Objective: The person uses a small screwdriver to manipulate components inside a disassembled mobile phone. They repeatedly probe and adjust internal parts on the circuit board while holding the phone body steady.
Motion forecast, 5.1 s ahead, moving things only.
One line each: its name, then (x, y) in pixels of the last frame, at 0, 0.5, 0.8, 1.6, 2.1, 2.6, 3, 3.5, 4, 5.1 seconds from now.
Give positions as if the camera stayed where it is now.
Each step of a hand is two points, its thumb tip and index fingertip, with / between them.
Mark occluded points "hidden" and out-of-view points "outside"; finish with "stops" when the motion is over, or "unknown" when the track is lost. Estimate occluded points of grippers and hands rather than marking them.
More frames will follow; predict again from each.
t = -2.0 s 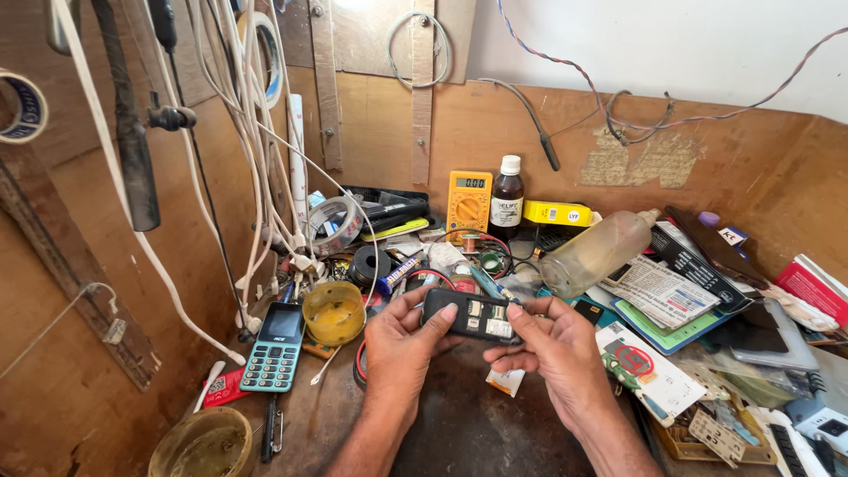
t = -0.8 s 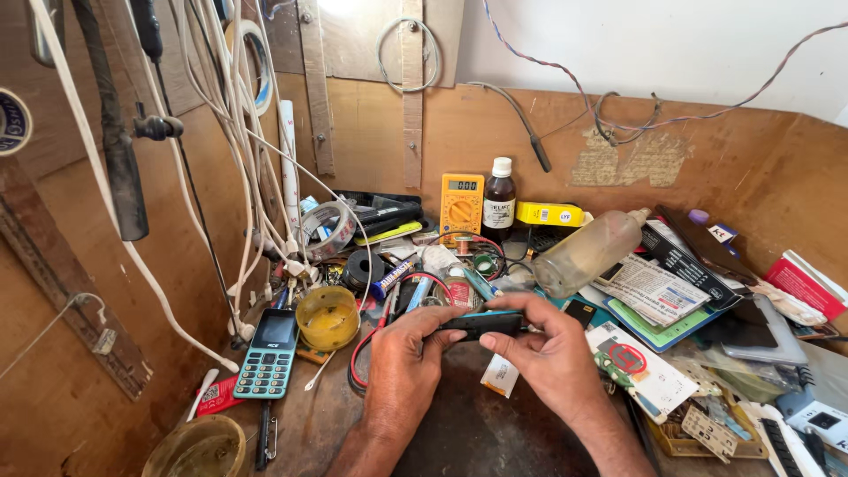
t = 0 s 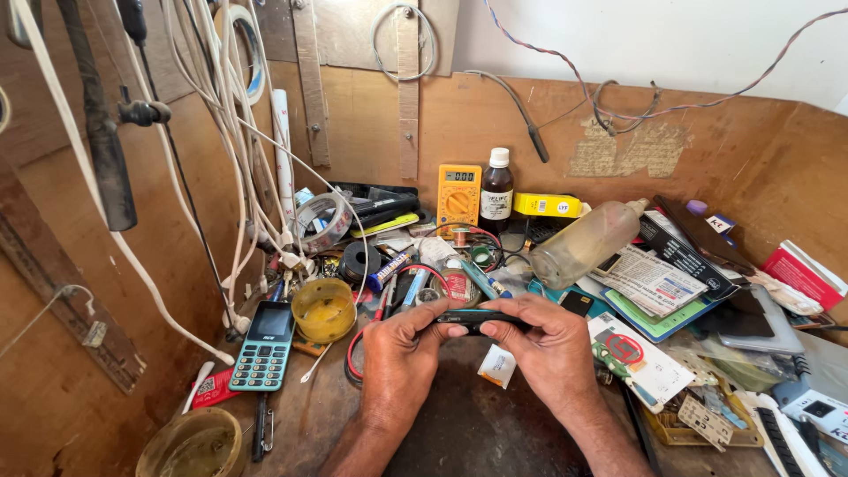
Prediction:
black mobile phone with open back: (480, 321) (482, 323) (472, 329) (475, 315) (471, 305) (463, 305) (457, 324) (418, 315) (427, 328) (454, 346)
left hand: (454, 324)/(452, 300) (458, 320)/(458, 304) (458, 323)/(459, 314) (437, 311)/(437, 292) (446, 311)/(445, 286) (432, 305)/(435, 289) (460, 322)/(465, 308) (389, 290)/(422, 283) (408, 295)/(442, 293) (462, 320)/(466, 297)
right hand: (484, 331)/(484, 306) (479, 330)/(486, 309) (465, 335)/(473, 317) (480, 326)/(496, 289) (491, 319)/(503, 287) (499, 313)/(505, 301) (515, 297)/(514, 276) (499, 333)/(501, 327) (482, 336)/(488, 327) (504, 302)/(503, 312)

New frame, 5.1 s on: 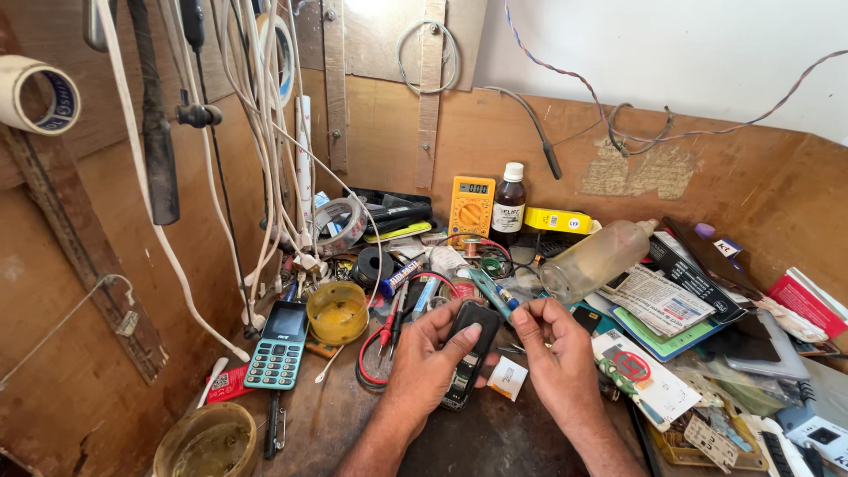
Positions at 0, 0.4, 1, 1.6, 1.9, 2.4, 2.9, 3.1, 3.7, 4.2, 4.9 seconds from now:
black mobile phone with open back: (466, 354) (466, 364) (467, 365) (465, 365) (468, 363) (471, 360) (464, 362) (468, 360) (463, 363) (462, 381) (455, 390)
small brass screwdriver with black cap: (574, 369) (574, 369) (574, 369) hidden hidden hidden (560, 329) (538, 325) (526, 327) (591, 257) (528, 250)
left hand: (476, 329)/(481, 307) (480, 333)/(489, 322) (479, 337)/(488, 323) (479, 336)/(488, 322) (481, 337)/(490, 322) (481, 331)/(489, 320) (476, 331)/(483, 323) (477, 329)/(484, 318) (473, 332)/(479, 326) (470, 351)/(474, 333) (469, 359)/(476, 338)
right hand: (517, 314)/(515, 324) (480, 302)/(475, 305) (476, 310)/(473, 309) (481, 305)/(471, 305) (476, 306)/(471, 310) (509, 298)/(506, 293) (566, 340)/(564, 329) (547, 346)/(552, 344) (541, 352)/(541, 338) (587, 267)/(592, 256) (516, 305)/(544, 266)

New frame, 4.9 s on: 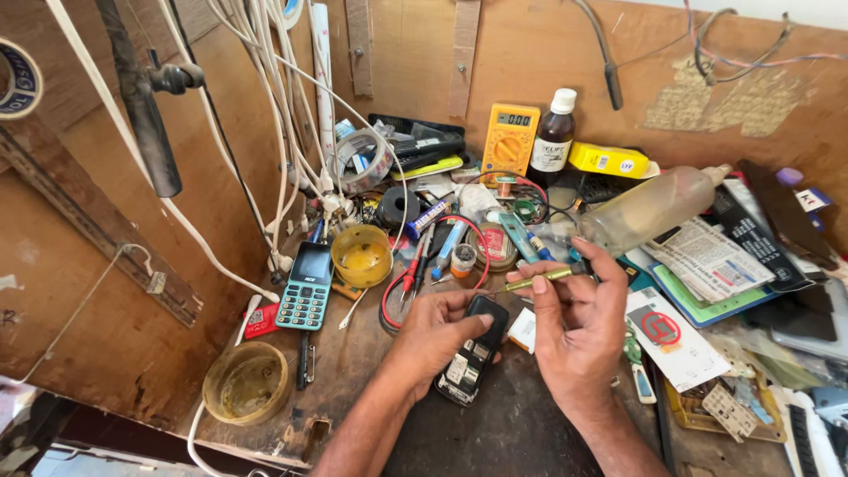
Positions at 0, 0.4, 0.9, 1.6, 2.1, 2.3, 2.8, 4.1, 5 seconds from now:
black mobile phone with open back: (472, 350) (474, 331) (473, 333) (472, 336) (472, 337) (471, 340) stops
small brass screwdriver with black cap: (543, 277) (541, 265) (538, 271) (532, 274) (510, 274) (507, 268) (497, 269) (503, 273) (505, 276)
left hand: (488, 323)/(498, 299) (493, 306)/(505, 286) (494, 308)/(507, 293) (494, 310)/(506, 293) (490, 310)/(503, 297) (490, 312)/(502, 299) (490, 318)/(502, 306) stops
right hand: (540, 282)/(576, 241) (538, 266)/(574, 228) (535, 273)/(568, 234) (532, 275)/(562, 239) (508, 272)/(529, 241) (501, 260)/(522, 238) (489, 265)/(497, 234) (490, 268)/(510, 240) (489, 274)/(506, 249)

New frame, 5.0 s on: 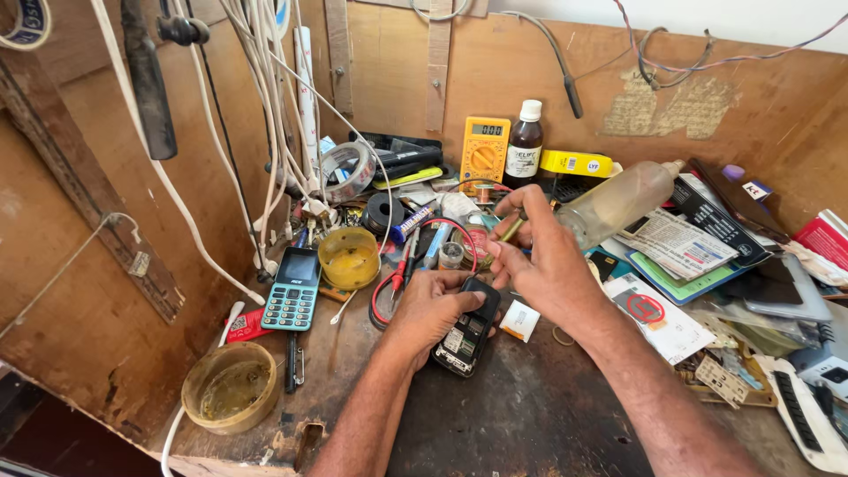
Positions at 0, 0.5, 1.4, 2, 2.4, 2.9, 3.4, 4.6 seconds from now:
small brass screwdriver with black cap: (505, 235) (502, 236) (502, 235) (506, 239) (502, 238) (519, 240) (575, 278) (552, 281)
left hand: (481, 299)/(490, 291) (482, 299)/(493, 289) (481, 300)/(493, 292) (481, 301)/(494, 290) (481, 300)/(493, 289) (484, 297)/(492, 286) (479, 280)/(481, 275) (474, 277)/(476, 271)
right hand: (486, 244)/(501, 218) (486, 239)/(504, 213) (483, 245)/(499, 218) (483, 245)/(507, 224) (480, 240)/(504, 220) (503, 243)/(525, 216) (554, 282)/(561, 276) (535, 290)/(544, 289)

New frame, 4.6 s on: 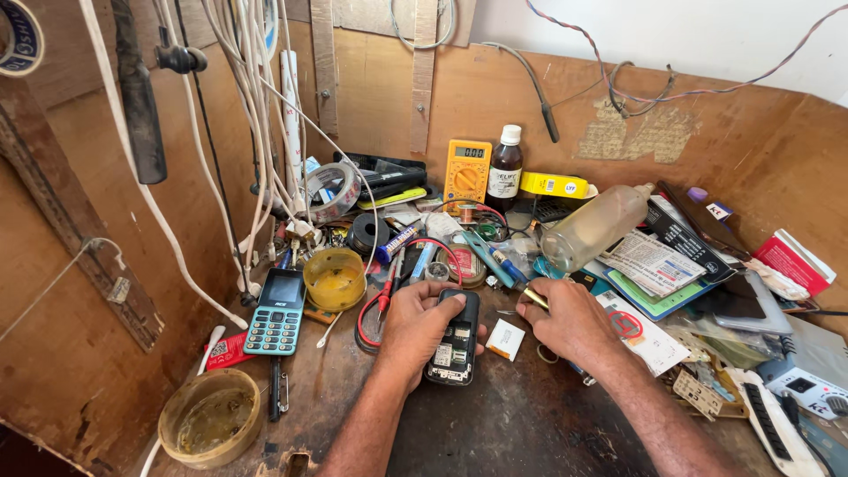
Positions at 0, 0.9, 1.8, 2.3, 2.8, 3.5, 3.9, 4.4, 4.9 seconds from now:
black mobile phone with open back: (453, 338) (457, 334) (487, 327) (488, 330) stops
small brass screwdriver with black cap: (535, 298) (535, 295) (556, 267) (507, 269) (504, 271) (513, 275) (514, 276) (510, 248) (507, 264)
right hand: (520, 307)/(528, 306) (518, 313)/(522, 303) (514, 284)/(518, 264) (467, 279)/(472, 254) (466, 286)/(462, 259) (474, 287)/(472, 268) (473, 285)/(473, 267) (498, 256)/(491, 245) (497, 273)/(521, 235)

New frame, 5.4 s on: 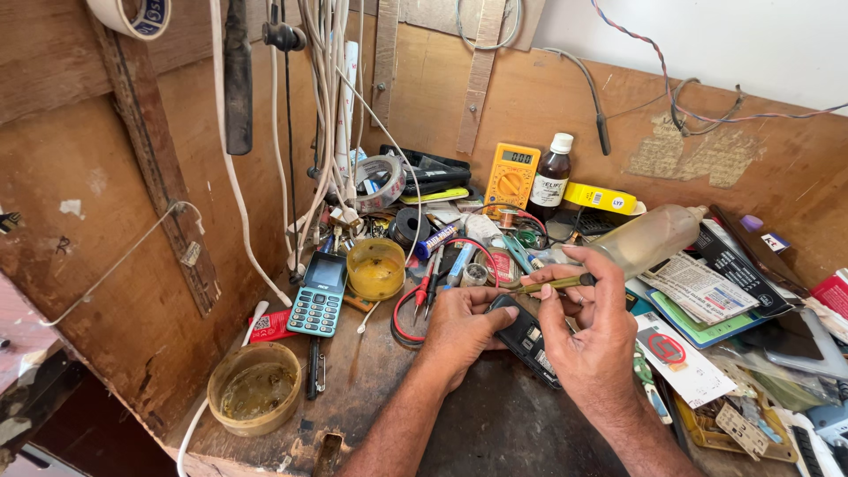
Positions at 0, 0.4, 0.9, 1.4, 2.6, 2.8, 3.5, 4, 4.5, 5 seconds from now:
small brass screwdriver with black cap: (554, 284) (552, 286) (550, 286) (542, 282) (530, 262) (525, 259) (532, 259) (539, 260) (540, 262) (531, 262)
right hand: (545, 292)/(568, 248) (544, 292)/(568, 250) (544, 293)/(566, 253) (535, 286)/(550, 251) (514, 268)/(531, 241) (514, 268)/(525, 236) (515, 271)/(526, 236) (515, 268)/(534, 239) (515, 271)/(534, 239) (512, 270)/(526, 236)

